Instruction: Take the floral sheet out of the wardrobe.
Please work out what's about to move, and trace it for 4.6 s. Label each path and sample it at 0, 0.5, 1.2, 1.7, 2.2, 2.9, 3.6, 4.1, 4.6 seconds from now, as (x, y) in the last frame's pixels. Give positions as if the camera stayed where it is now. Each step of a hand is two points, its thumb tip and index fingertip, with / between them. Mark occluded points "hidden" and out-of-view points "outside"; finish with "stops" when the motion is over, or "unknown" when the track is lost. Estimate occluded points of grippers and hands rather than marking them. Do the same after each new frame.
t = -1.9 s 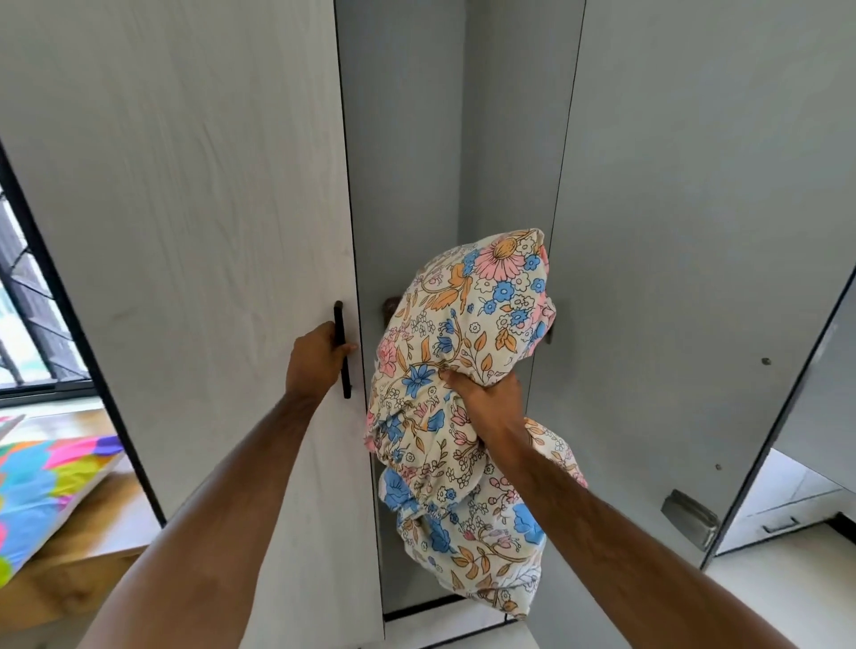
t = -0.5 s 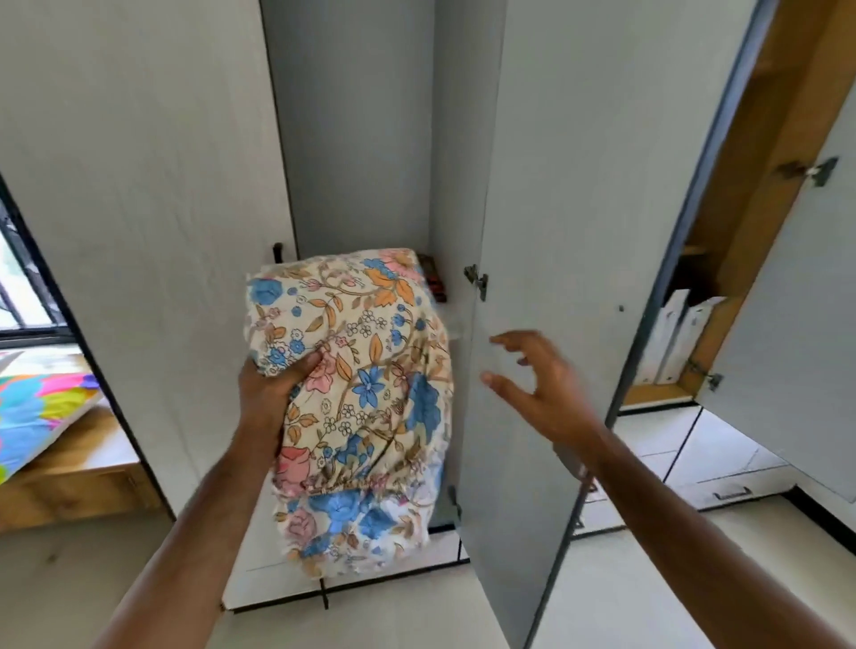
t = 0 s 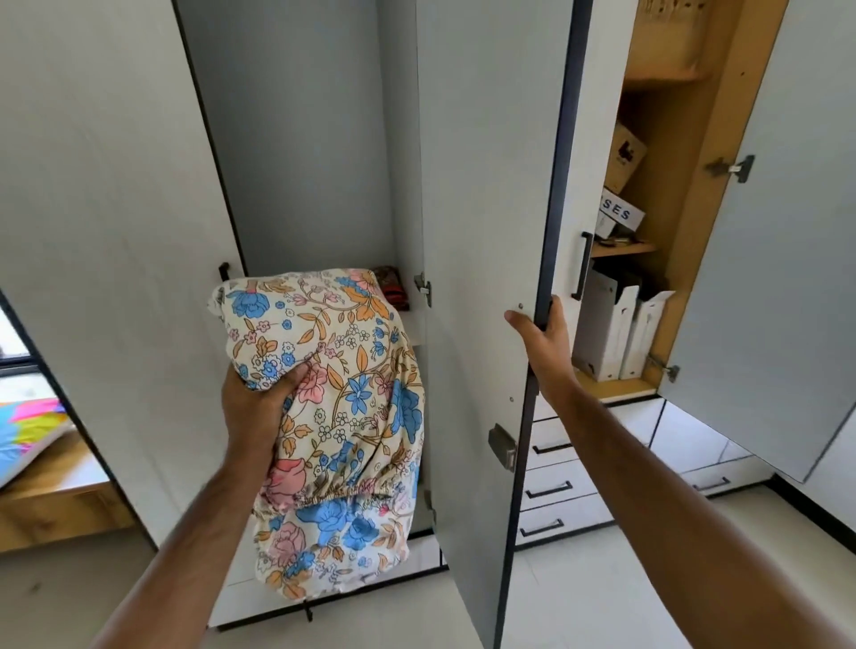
floral fitted sheet: (334, 428) (231, 436) (156, 394) (152, 388) (159, 412) outside hidden hidden hidden
grey wardrobe door with lock: (488, 281) (388, 260) (336, 243) (337, 242) (341, 246) (341, 246) hidden hidden hidden
left hand: (307, 373)/(270, 343) (195, 375)/(138, 357) (116, 335)/(69, 310) (106, 338)/(68, 314) (107, 354)/(68, 334) outside unknown
right hand: (505, 314)/(521, 302) (363, 319)/(364, 327) (256, 285)/(248, 301) (256, 274)/(247, 287) (253, 308)/(270, 316) outside unknown

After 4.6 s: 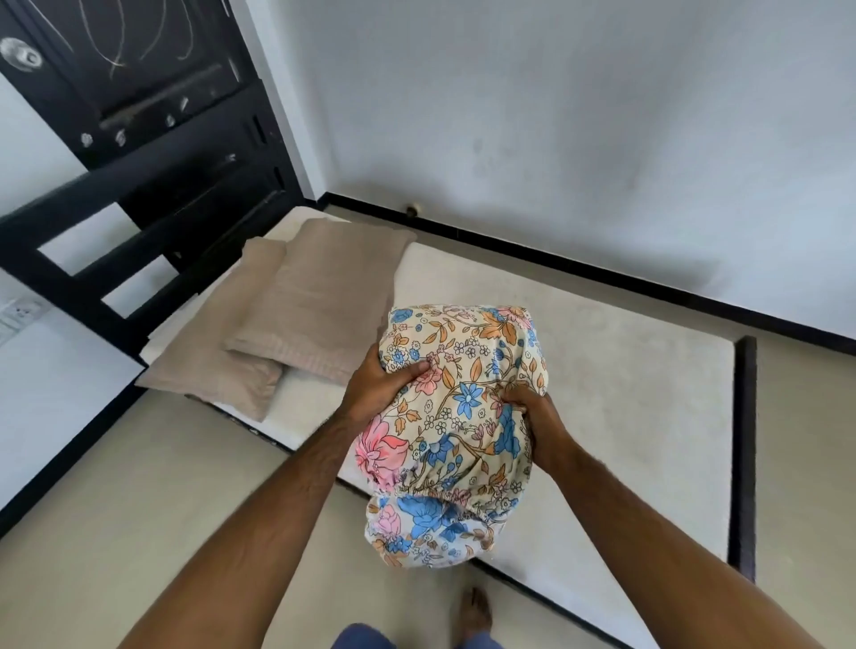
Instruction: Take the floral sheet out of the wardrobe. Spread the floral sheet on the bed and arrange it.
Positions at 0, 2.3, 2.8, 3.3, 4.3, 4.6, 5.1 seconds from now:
floral fitted sheet: (452, 431) (431, 371) stops
grey-brown pillow: (325, 297) (335, 294) (389, 321) (582, 385) (635, 373) stops
beige pillow with flanged edge: (214, 341) (214, 341) (214, 341) (214, 341) (214, 341) (269, 333) (285, 333)
left hand: (430, 361)/(402, 345) (280, 282)/(282, 286) unknown
right hand: (500, 399)/(498, 390) (347, 293)/(363, 308) (425, 290)/(434, 294) (645, 367)/(662, 378) (315, 337)/(319, 338) (270, 320)/(287, 333) (308, 292)/(315, 312)

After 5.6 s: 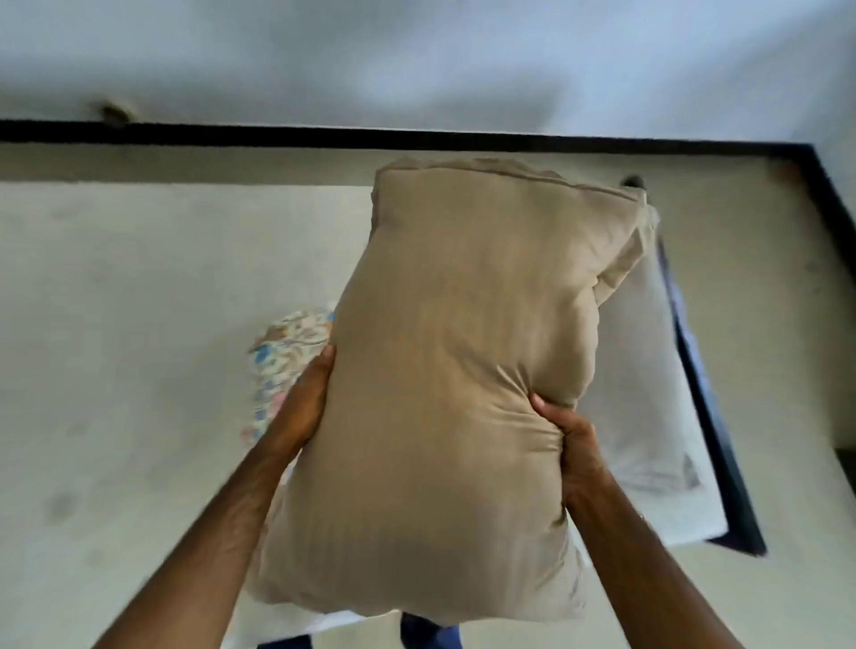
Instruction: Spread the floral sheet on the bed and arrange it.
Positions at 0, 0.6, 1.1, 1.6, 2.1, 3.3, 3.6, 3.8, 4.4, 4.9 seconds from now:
floral fitted sheet: (288, 368) (288, 368) (288, 368) (345, 435) (345, 439) (282, 411) (277, 379) (268, 372) (223, 268) (233, 241)
beige pillow with flanged edge: (448, 395) outside hidden hidden hidden hidden hidden hidden hidden hidden
left hand: (335, 341)/(350, 349) (589, 412)/(560, 381) (491, 416)/(476, 403) (322, 467)/(296, 444) (235, 451)/(214, 455) unknown
right hand: (520, 403)/(503, 405) (671, 484)/(689, 491) (584, 479)/(579, 448) (362, 455)/(389, 434) (320, 404)/(321, 413) unknown

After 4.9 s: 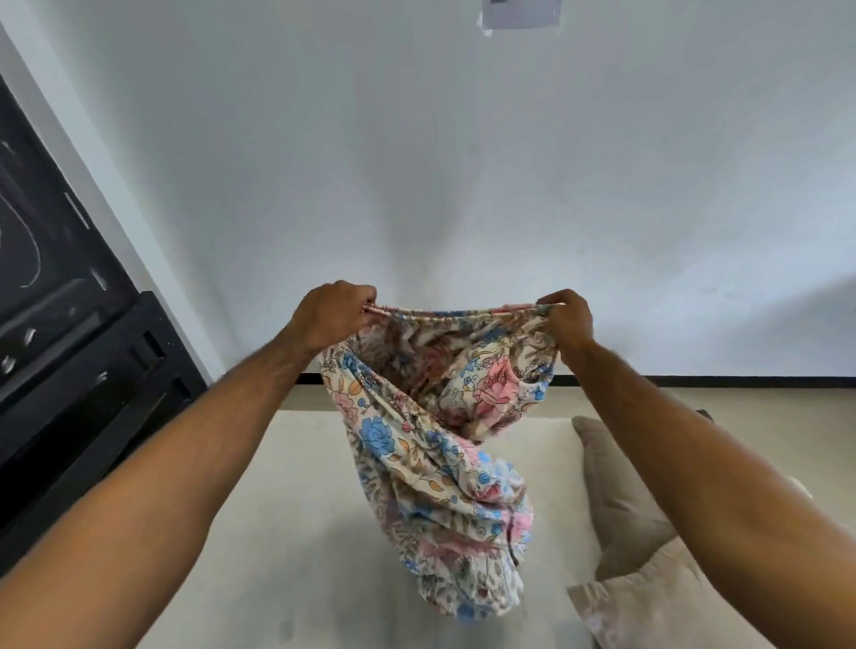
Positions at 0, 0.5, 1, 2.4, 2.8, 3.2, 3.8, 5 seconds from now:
floral fitted sheet: (441, 448) (433, 459) (447, 441) (463, 463) (440, 443) (418, 460) (395, 436) (301, 351)
left hand: (381, 315)/(362, 306) (396, 325)/(399, 316) (414, 272)/(423, 254) (475, 316)/(475, 297) (410, 202)/(390, 214) (335, 272)/(311, 282) (308, 261)/(319, 262) (161, 149)/(182, 168)
right hand: (560, 317)/(545, 302) (511, 388)/(508, 373) (417, 423)/(419, 407) (466, 308)/(456, 317) (478, 364)/(476, 363) (444, 346)/(448, 356) (348, 272)/(340, 266) (289, 92)/(288, 113)

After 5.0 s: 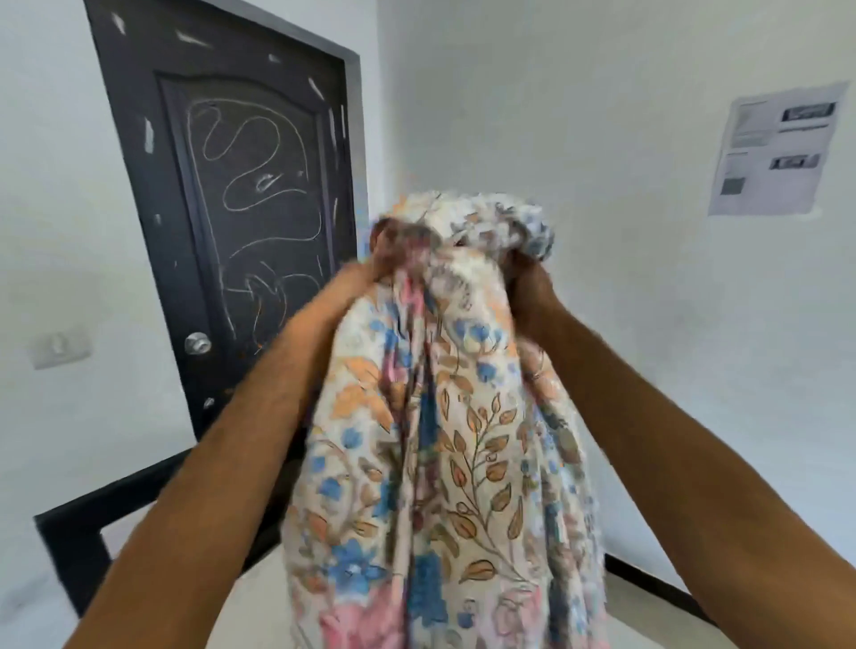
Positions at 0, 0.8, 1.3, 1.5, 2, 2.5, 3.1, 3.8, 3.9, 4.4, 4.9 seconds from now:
floral fitted sheet: (441, 448) outside outside outside outside outside outside outside outside outside outside
left hand: (402, 299)/(408, 310) (234, 544)/(231, 544) outside outside outside outside (488, 545)/(489, 537) outside (528, 621)/(539, 619) (532, 554)/(539, 546) outside
right hand: (488, 272)/(483, 284) (380, 465)/(373, 462) (379, 627)/(377, 622) outside outside outside outside outside outside outside outside

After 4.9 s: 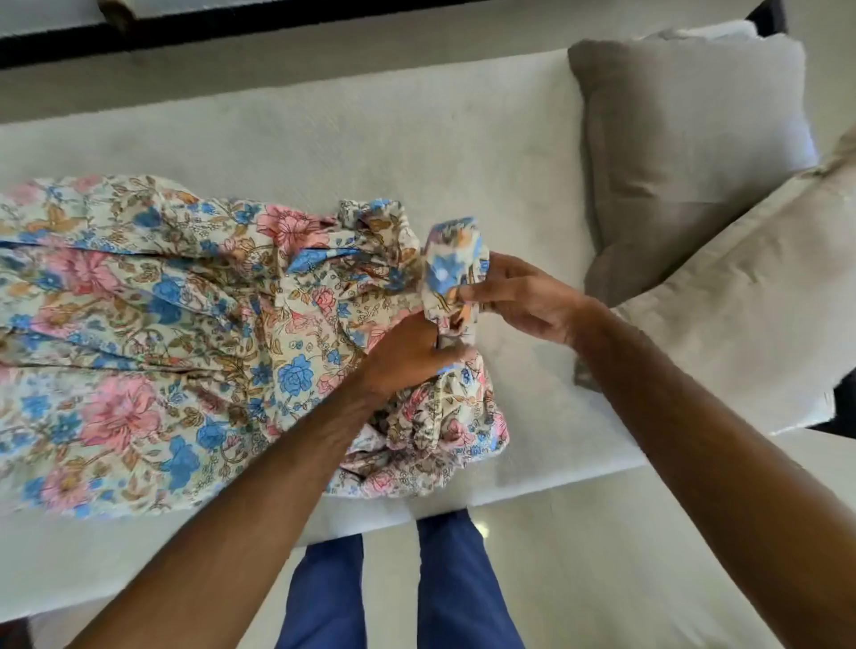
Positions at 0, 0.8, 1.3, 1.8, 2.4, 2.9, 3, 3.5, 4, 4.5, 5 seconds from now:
floral fitted sheet: (261, 341) (353, 325) (344, 327) (326, 321) (353, 343) (362, 327) (376, 326) (366, 321) (365, 321) (362, 323) (347, 317)
left hand: (475, 344)/(465, 334) outside/(476, 0) (481, 3)/(500, 13) outside outside (488, 349)/(496, 341) (456, 407)/(459, 392) (381, 478)/(398, 442) (392, 414)/(383, 396) (295, 304)/(303, 278) (281, 234)/(282, 196)
right hand: (460, 297)/(443, 282) (525, 325)/(516, 326) (487, 235)/(516, 202) (497, 275)/(503, 284) (542, 514)/(532, 515) (748, 337)/(748, 321) (732, 363)/(766, 341) (486, 481)/(460, 440) (494, 400)/(482, 375) (557, 358)/(544, 333) (561, 331)/(542, 311)

